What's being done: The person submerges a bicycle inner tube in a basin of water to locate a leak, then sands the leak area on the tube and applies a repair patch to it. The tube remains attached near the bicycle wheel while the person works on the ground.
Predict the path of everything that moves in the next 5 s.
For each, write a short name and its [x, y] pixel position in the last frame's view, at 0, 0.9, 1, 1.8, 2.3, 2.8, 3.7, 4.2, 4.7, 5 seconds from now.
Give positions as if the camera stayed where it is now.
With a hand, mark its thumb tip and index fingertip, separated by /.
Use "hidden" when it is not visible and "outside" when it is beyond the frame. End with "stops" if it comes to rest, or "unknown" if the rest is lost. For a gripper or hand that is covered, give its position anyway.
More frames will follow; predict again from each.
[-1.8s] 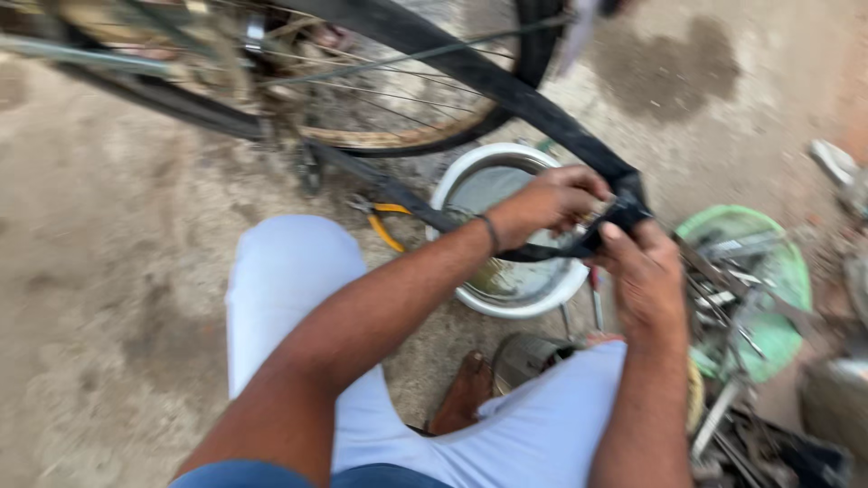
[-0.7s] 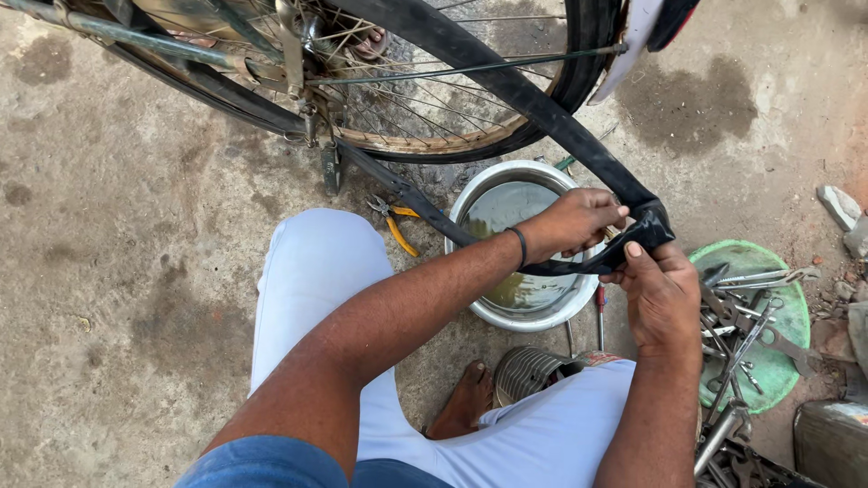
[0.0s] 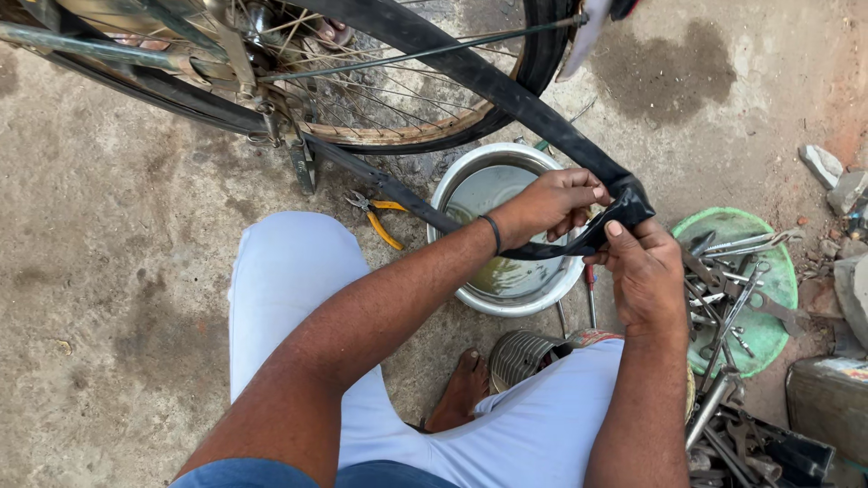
black bicycle inner tube: [625, 203] [629, 200] [632, 200] [638, 201] [648, 205] [642, 206] [637, 201] [663, 195] [655, 194] [661, 199]
left hand: [599, 192]/[605, 202] [603, 190]/[612, 199] [603, 193]/[613, 198] [609, 195]/[619, 194] [615, 193]/[620, 200] [611, 194]/[613, 206] [586, 207]/[593, 212] [617, 195]/[638, 186] [596, 243]/[625, 232] [608, 257]/[640, 232]
right hand: [612, 223]/[605, 212] [615, 219]/[611, 212] [615, 221]/[611, 212] [620, 224]/[614, 215] [634, 221]/[627, 210] [627, 224]/[621, 214] [625, 221]/[620, 210] [643, 247]/[645, 204] [657, 230]/[646, 218] [684, 207]/[692, 188]

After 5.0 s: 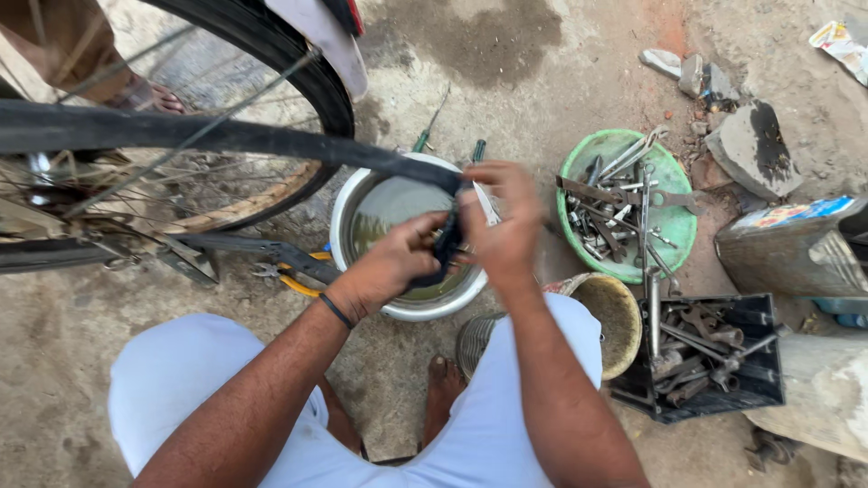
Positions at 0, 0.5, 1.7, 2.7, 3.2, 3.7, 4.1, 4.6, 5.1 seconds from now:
black bicycle inner tube: [454, 197] [438, 202] [468, 198] [463, 220] [452, 214] [457, 218] [467, 236] [461, 212] [458, 211]
left hand: [438, 263]/[461, 227] [448, 287]/[464, 260] [460, 244]/[467, 206] [456, 257]/[465, 212] [449, 233]/[459, 195] [455, 253]/[473, 221] [437, 267]/[472, 230] [451, 243]/[469, 202] [450, 243]/[466, 203]
right hand: [469, 198]/[468, 179] [434, 204]/[434, 183] [498, 164]/[508, 157] [502, 157]/[518, 138] [524, 213]/[509, 159] [500, 193]/[489, 132] [553, 142]/[550, 139] [521, 146]/[523, 170] [508, 157]/[524, 197]

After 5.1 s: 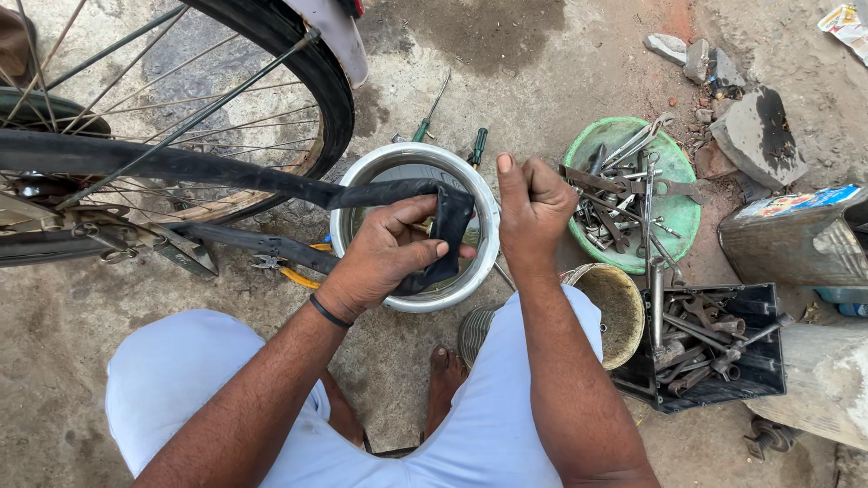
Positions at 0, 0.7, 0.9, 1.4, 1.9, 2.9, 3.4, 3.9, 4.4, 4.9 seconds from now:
black bicycle inner tube: [452, 217] [426, 208] [429, 205] [425, 181] [366, 172] [449, 227] [433, 215] [372, 245] [371, 243] [384, 235]
left hand: [443, 251]/[460, 208] [451, 273]/[459, 237] [457, 272]/[461, 231] [431, 244]/[440, 188] [331, 158]/[377, 150] [398, 196]/[454, 214] [432, 242]/[445, 204] [403, 310]/[422, 266] [420, 315]/[443, 259] [417, 292]/[437, 254]
right hand: [505, 159]/[522, 201] [442, 186]/[443, 148] [451, 179]/[451, 151] [437, 190]/[456, 125] [339, 254]/[379, 158] [485, 163]/[488, 152] [472, 161]/[494, 198] [388, 233]/[402, 186] [412, 223]/[416, 173] [432, 235]/[426, 181]

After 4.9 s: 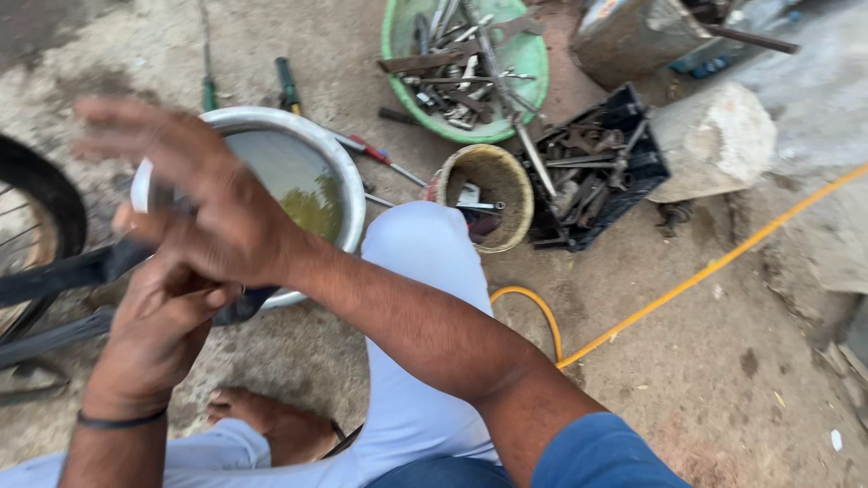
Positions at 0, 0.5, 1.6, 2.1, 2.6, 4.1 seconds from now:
black bicycle inner tube: [129, 255] [144, 242] [196, 155] [104, 140] [80, 97] [29, 93]
left hand: [221, 295]/[231, 236] [140, 237]/[209, 201] [168, 170]/[244, 154] outside/[127, 111] outside/[148, 102] outside/[77, 74]
right hand: [148, 235]/[108, 166] [161, 199]/[149, 99] [177, 153]/[129, 85] [178, 42]/[208, 67] outside/[208, 40] [123, 25]/[167, 77]

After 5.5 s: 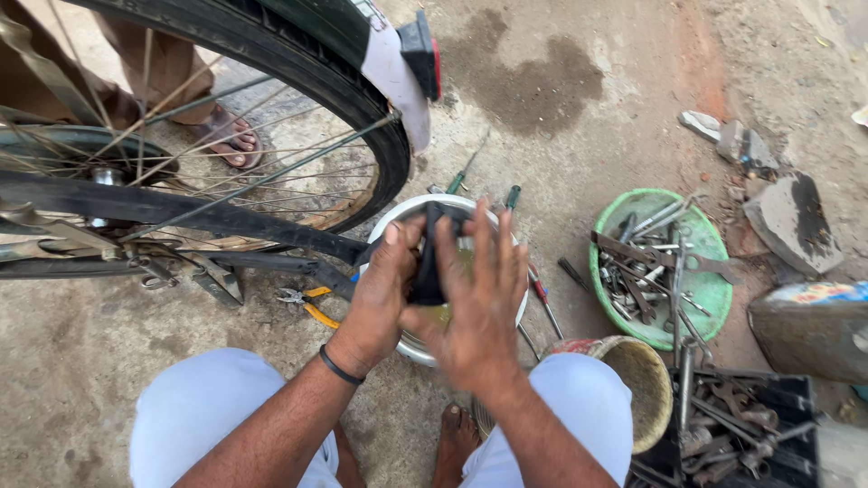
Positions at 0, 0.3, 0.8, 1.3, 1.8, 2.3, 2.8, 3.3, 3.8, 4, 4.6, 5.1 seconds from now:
black bicycle inner tube: [431, 251] [422, 242] [442, 307] [427, 264] [415, 261] [503, 384] [445, 358] [452, 330] [486, 308] [509, 304] [508, 303] [487, 286]
left hand: [390, 223]/[450, 212] [368, 238]/[428, 223] [407, 289]/[465, 281] [339, 266]/[480, 282] [332, 268]/[462, 294] [490, 385]/[503, 339] [427, 379]/[449, 299] [441, 323]/[459, 291] [486, 286]/[489, 274] [518, 285]/[503, 274] [485, 273]/[509, 276] [461, 256]/[503, 259]
right hand: [406, 313]/[444, 216] [391, 341]/[431, 240] [378, 348]/[453, 244] [364, 379]/[434, 270] [361, 340]/[430, 252] [505, 245]/[538, 226] [597, 328]/[603, 320] [588, 416]/[599, 423] [582, 379]/[594, 386] [587, 373]/[599, 380] [609, 401]/[630, 408] [584, 393]/[594, 395]

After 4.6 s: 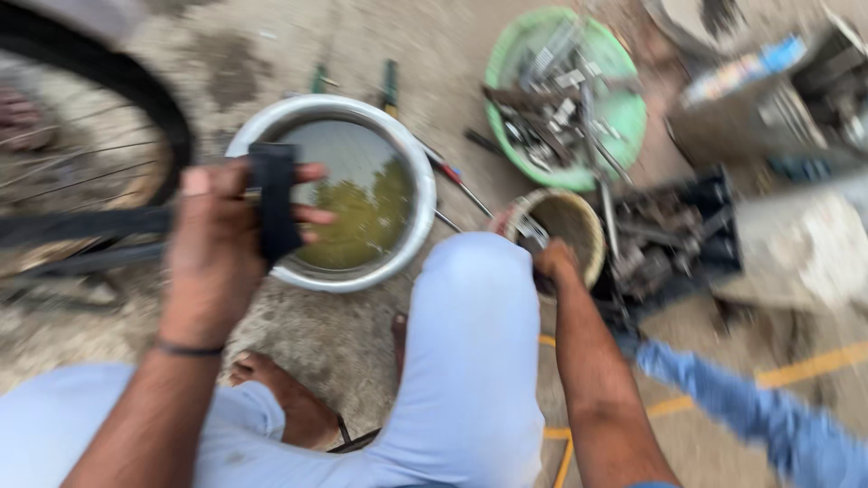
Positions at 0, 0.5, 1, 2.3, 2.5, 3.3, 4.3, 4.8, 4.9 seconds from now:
black bicycle inner tube: [274, 197] [226, 185] [229, 118] [116, 106] [155, 118] [178, 144] [285, 173] [247, 182] [252, 193]
reddish sandpaper piece: hidden hidden hidden [340, 130] [337, 126] [338, 138] [402, 124] [368, 142] [362, 147]
brown wooden block: hidden hidden hidden [291, 149] [286, 169] [311, 175] [344, 226] [327, 186] [321, 195]
left hand: [186, 170]/[281, 163] [141, 157]/[251, 144] [266, 139]/[263, 104] [185, 163]/[142, 81] [203, 160]/[176, 98] [235, 168]/[190, 133] [302, 215]/[277, 170] [317, 206]/[280, 176] [319, 211]/[274, 185]
right hand: [526, 252]/[548, 250] [492, 254]/[505, 252] [414, 189]/[429, 178] [244, 161]/[260, 107] [243, 191]/[256, 138] [261, 180]/[286, 144] [355, 107]/[352, 73] [322, 129]/[347, 54] [314, 140]/[342, 56]

